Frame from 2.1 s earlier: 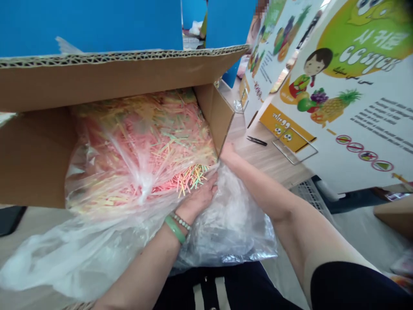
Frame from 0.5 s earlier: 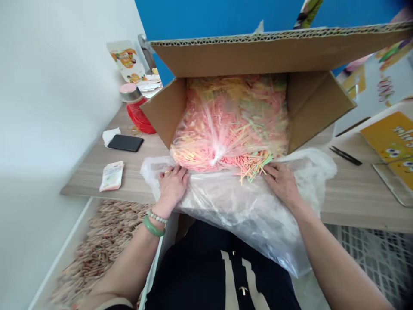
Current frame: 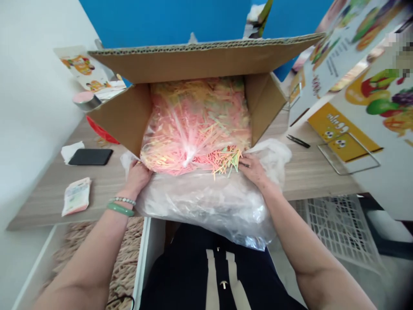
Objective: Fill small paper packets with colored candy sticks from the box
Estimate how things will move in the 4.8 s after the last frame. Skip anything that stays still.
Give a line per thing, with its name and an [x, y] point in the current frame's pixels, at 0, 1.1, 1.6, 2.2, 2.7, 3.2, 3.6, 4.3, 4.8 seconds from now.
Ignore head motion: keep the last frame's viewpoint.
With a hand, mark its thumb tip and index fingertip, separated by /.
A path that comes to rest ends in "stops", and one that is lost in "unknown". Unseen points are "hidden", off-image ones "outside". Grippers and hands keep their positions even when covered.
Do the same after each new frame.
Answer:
translucent white plastic bag: [203, 196] [201, 200] [222, 202] [224, 201] [228, 201] [213, 201] [205, 202] [197, 198] [197, 197]
left hand: [152, 166]/[153, 168] [159, 177]/[154, 173] [242, 170]/[243, 174] unknown
right hand: [237, 164]/[232, 164] [254, 160]/[247, 156] [257, 159]/[251, 155] [256, 157]/[249, 152] [252, 153]/[247, 150] [254, 162]/[248, 158] [238, 164]/[233, 165] [230, 142]/[220, 142] [215, 203]/[209, 198]

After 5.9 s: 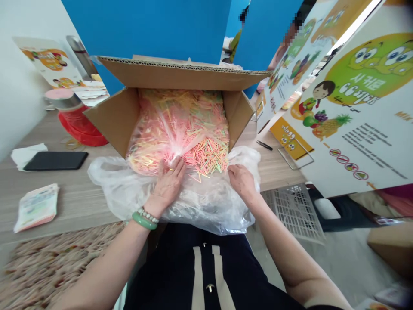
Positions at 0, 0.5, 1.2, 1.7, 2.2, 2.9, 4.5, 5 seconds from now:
translucent white plastic bag: [190, 200] [178, 195] [185, 191] [180, 194] [178, 196] [177, 194] [199, 201] [199, 201]
stack of small printed packets: [37, 207] [37, 207] [37, 207] [37, 207] [37, 207] [37, 207] [37, 207] [76, 199]
left hand: [176, 177]/[189, 165] [204, 205]/[212, 197] [182, 214]/[187, 215] [226, 193]/[228, 183] [228, 192]/[230, 187] [209, 188]/[212, 178] [113, 194]/[115, 190] unknown
right hand: [230, 170]/[227, 172] [219, 165]/[220, 159] [239, 183]/[237, 184] [226, 169]/[223, 166] [223, 166]/[221, 163] [234, 166]/[230, 166] unknown

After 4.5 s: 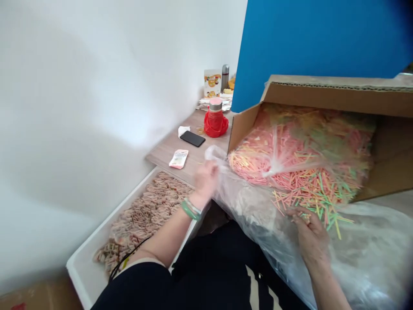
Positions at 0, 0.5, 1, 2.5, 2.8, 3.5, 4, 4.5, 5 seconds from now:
stack of small printed packets: [179, 158] [195, 163] [215, 169] [223, 176] stops
small printed packet: hidden hidden hidden [274, 210] [283, 222] [295, 224] [290, 220] [274, 207] [205, 179]
bunch of colored candy sticks: hidden [305, 218] [303, 214] hidden [330, 217] [309, 209] [299, 208] hidden hidden

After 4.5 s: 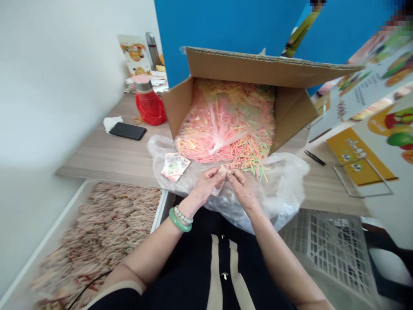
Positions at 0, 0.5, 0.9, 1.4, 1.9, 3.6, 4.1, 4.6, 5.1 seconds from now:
small printed packet: [219, 181] [148, 178] [138, 167] [135, 164] stops
small printed packet: hidden hidden hidden [175, 161] [186, 170] [228, 186] [256, 178] [251, 171] [232, 180]
left hand: [228, 175]/[227, 174] [153, 163]/[153, 165] [131, 156]/[128, 150] [135, 157]/[131, 145] [189, 167]/[186, 168] [231, 180]/[223, 184] [255, 175]/[254, 181] [251, 168]/[250, 169] [238, 175]/[234, 171]
right hand: [228, 175]/[225, 175] [186, 176]/[183, 178] [182, 170]/[180, 171] [186, 168]/[182, 164] [198, 176]/[200, 181] unknown

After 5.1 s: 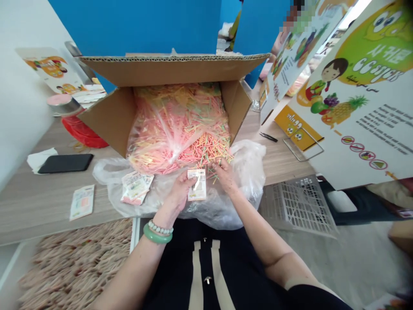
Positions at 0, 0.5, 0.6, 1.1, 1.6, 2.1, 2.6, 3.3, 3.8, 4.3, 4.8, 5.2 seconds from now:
small printed packet: [197, 184] [192, 182] [191, 184] [193, 194] [192, 193] [219, 180] [195, 180] [195, 180] [198, 184] [197, 186] [197, 186] [197, 178]
bunch of colored candy sticks: [218, 164] [222, 157] [216, 164] [214, 166] [219, 155] [215, 161] [212, 167] [218, 164] [210, 166] [200, 169] stops
left hand: [200, 178]/[198, 174] [195, 181]/[195, 175] [195, 183]/[195, 178] [198, 193]/[200, 189] [197, 192]/[199, 188] [218, 177]/[219, 181] [199, 177]/[197, 173] [202, 179]/[200, 179] [204, 181]/[195, 187] [205, 184]/[198, 187] [204, 184]/[192, 190] [204, 178]/[194, 188]
right hand: [214, 163]/[212, 165] [221, 159]/[216, 158] [218, 166]/[210, 165] [216, 174]/[209, 172] [216, 160]/[214, 159] [208, 172]/[209, 171] [208, 169]/[205, 167] [214, 162]/[214, 159] unknown

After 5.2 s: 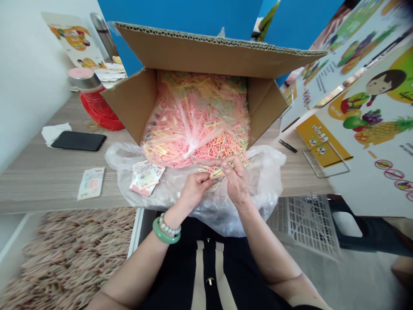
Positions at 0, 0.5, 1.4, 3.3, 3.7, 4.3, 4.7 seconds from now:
small printed packet: [214, 179] [212, 185] [220, 174] [99, 181] [95, 183] stops
small printed packet: hidden hidden hidden hidden hidden [154, 179] [207, 206]
left hand: [220, 180]/[207, 189] [220, 182]/[214, 188] [219, 170]/[215, 181] [92, 179]/[97, 180] [111, 177]/[114, 173] [158, 183]/[152, 180] [202, 201]/[204, 205]
right hand: [223, 162]/[222, 168] [228, 161]/[227, 166] [222, 158]/[217, 164] [150, 181]/[156, 178] unknown

